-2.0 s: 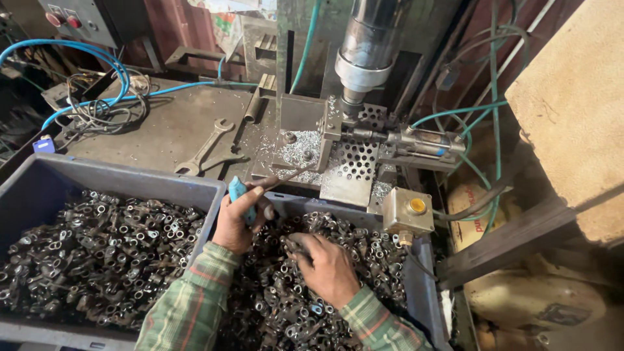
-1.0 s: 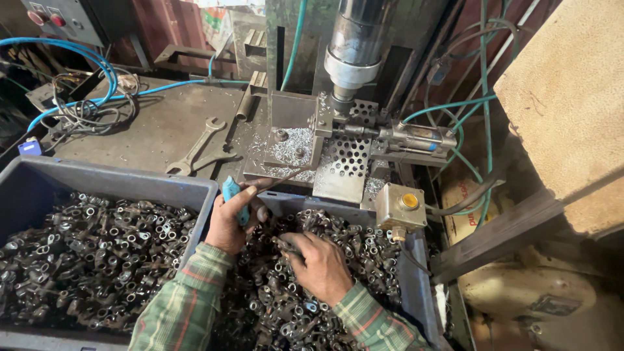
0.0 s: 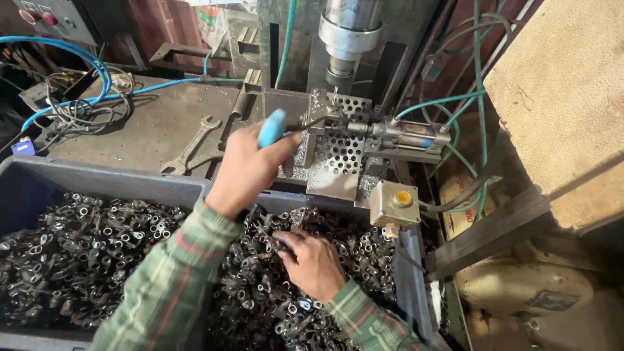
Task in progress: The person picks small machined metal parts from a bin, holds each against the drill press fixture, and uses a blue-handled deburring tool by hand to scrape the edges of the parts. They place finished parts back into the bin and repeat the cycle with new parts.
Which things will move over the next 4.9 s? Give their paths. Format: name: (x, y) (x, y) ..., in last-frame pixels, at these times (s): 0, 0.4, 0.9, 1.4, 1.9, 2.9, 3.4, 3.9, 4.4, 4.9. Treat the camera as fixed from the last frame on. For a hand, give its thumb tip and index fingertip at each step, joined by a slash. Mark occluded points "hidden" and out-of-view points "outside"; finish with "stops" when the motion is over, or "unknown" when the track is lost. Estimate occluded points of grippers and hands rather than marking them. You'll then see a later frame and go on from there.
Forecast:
blue-handled deburring tool: (280, 128) (344, 111) (268, 117) (165, 197) (181, 208) (157, 194) (203, 167) (251, 200) (242, 192) (246, 196)
small dark metal rocker part: (343, 126) (331, 146) (316, 171) hidden hidden hidden hidden hidden hidden hidden
small dark metal rocker part: (282, 246) (281, 246) (289, 238) (330, 195) (349, 128) (345, 125) stops
small dark metal rocker part: hidden hidden hidden hidden hidden hidden (244, 171) (280, 221) (285, 250) (282, 253)
left hand: (296, 138)/(287, 147) (342, 124)/(329, 128) (285, 126)/(286, 130) (177, 210)/(170, 197) (190, 220)/(193, 214) (187, 197)/(176, 188) (233, 172)/(229, 165) (274, 209)/(270, 209) (268, 208)/(258, 200) (271, 211)/(261, 201)
right hand: (281, 253)/(276, 236) (279, 251)/(276, 237) (279, 245)/(282, 222) (327, 201)/(327, 186) (353, 119)/(355, 117) (373, 201)/(400, 205) (295, 204)/(307, 174) (275, 231)/(281, 202) (279, 253)/(284, 235) (276, 258)/(282, 238)

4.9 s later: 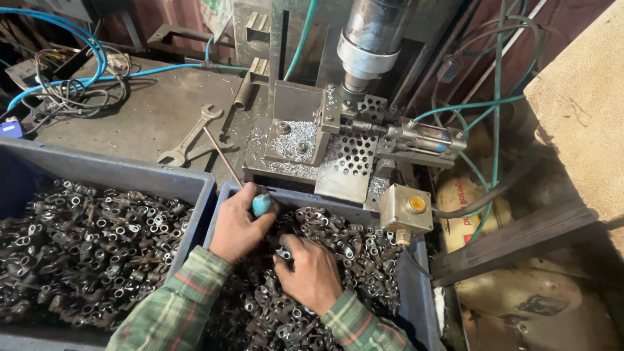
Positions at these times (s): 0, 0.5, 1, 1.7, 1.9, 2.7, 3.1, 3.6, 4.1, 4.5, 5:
blue-handled deburring tool: (250, 193) (251, 194) (251, 194) (251, 192) (235, 175) (333, 107) (356, 97) (280, 109) (145, 264) (160, 279) hidden
small dark metal rocker part: (359, 125) (359, 125) (359, 125) (359, 125) (359, 125) (359, 125) (347, 145) (334, 169) (321, 212) stops
small dark metal rocker part: (284, 253) (283, 253) (282, 254) (283, 252) (281, 252) (277, 246) (277, 243) (295, 225) (366, 148) (363, 125) (358, 124)
left hand: (274, 209)/(264, 199) (274, 211)/(264, 200) (274, 211)/(265, 198) (269, 209)/(251, 166) (252, 194)/(207, 144) (336, 124)/(314, 128) (346, 115)/(337, 116) (297, 128)/(296, 130) (138, 272)/(145, 255) (146, 286)/(164, 272) (152, 279)/(169, 269)
right hand: (277, 259)/(284, 238) (277, 258)/(283, 238) (275, 259)/(283, 239) (276, 258)/(283, 239) (274, 259)/(277, 240) (269, 256)/(271, 240) (270, 254)/(273, 238) (287, 236)/(290, 216) (355, 148)/(354, 144) (358, 118)/(359, 121) (368, 170)/(373, 167)

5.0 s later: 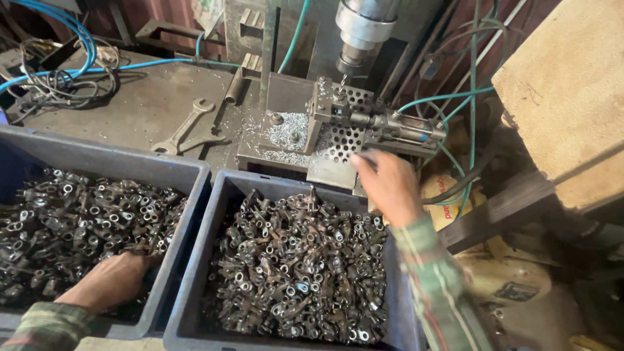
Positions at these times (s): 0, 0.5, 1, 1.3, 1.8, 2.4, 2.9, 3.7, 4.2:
blue-handled deburring tool: hidden hidden hidden (149, 258) (160, 197) (279, 193) (280, 197) (271, 190) (267, 187)
small dark metal rocker part: hidden hidden hidden hidden (189, 193) (297, 206) (321, 192) (296, 213) (293, 215)
left hand: (143, 269)/(161, 260) (147, 279)/(161, 263) (149, 275)/(166, 267) (149, 264)/(152, 249) (195, 208)/(182, 197) (301, 217)/(297, 200) (296, 209)/(281, 163) (283, 198)/(275, 170) (277, 194)/(270, 174)
right hand: (356, 159)/(360, 157) (370, 199)/(398, 197) (282, 214)/(304, 225) (250, 260)/(265, 255) (257, 252)/(268, 245) (287, 229)/(298, 196) (319, 204)/(334, 178) (294, 230)/(297, 208) (292, 227)/(291, 209)

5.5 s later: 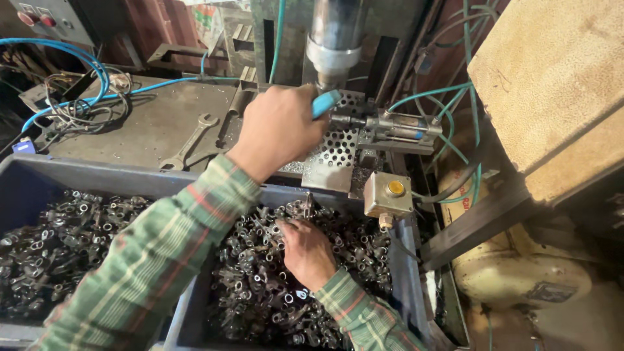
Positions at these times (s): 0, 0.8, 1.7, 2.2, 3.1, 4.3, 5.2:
blue-handled deburring tool: (323, 103) (213, 158) (173, 260) (176, 260) (177, 267) hidden (144, 206)
small dark metal rocker part: (287, 224) (334, 181) (342, 123) (337, 118) stops
left hand: (322, 114)/(311, 109) (229, 169)/(228, 150) (162, 269)/(175, 264) (165, 269)/(163, 276) (173, 279)/(185, 237) (169, 263)/(163, 269) (169, 209)/(172, 197)
right hand: (288, 236)/(283, 220) (332, 186)/(332, 176) (343, 120)/(342, 121) (374, 193)/(392, 183) (278, 238)/(288, 229) (270, 250)/(282, 240) (278, 227)/(278, 209)

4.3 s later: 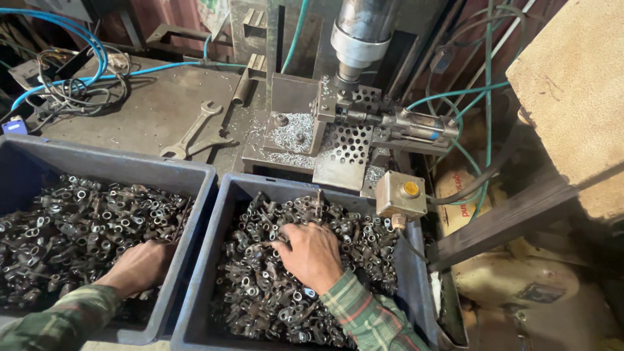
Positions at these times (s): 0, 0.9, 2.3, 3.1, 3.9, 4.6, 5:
blue-handled deburring tool: hidden (149, 196) (267, 189) (260, 163) (325, 98) (161, 223) hidden
small dark metal rocker part: hidden (183, 185) (297, 208) (296, 210) (303, 202) (363, 138) (363, 115)
left hand: (167, 254)/(162, 259) (175, 200)/(177, 188) (281, 191)/(275, 175) (279, 163)/(268, 162) (339, 106)/(327, 99) (170, 238)/(169, 220) (173, 253)/(174, 258)
right hand: (274, 245)/(286, 235) (285, 223)/(285, 204) (294, 226)/(300, 208) (288, 222)/(287, 214) (296, 211)/(291, 198) (362, 141)/(364, 134) (355, 109)/(358, 109)

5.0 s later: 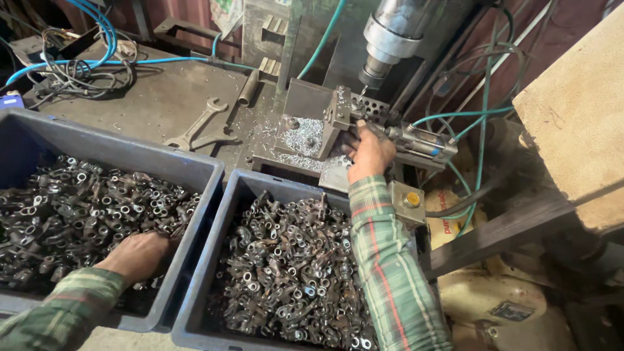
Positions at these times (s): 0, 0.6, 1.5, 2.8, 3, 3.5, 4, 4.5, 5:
blue-handled deburring tool: hidden hidden hidden (285, 209) (268, 195) (236, 157) (257, 152) (263, 158) (278, 174)
small dark metal rocker part: hidden hidden hidden (306, 213) (306, 210) (316, 209) (314, 204) (312, 200) (342, 182)
left hand: (166, 246)/(166, 251) (169, 250)/(183, 245) (162, 243)/(190, 223) (292, 217)/(291, 207) (284, 200)/(282, 189) (262, 163)/(259, 157) (274, 164)/(265, 159) (278, 167)/(271, 159) (292, 187)/(292, 175)
right hand: (361, 122)/(362, 122) (399, 199)/(411, 198) (272, 245)/(283, 238) (309, 210)/(305, 207) (300, 222)/(297, 210) (309, 219)/(309, 207) (303, 193)/(304, 178) (305, 189)/(308, 173) (333, 164)/(340, 145)

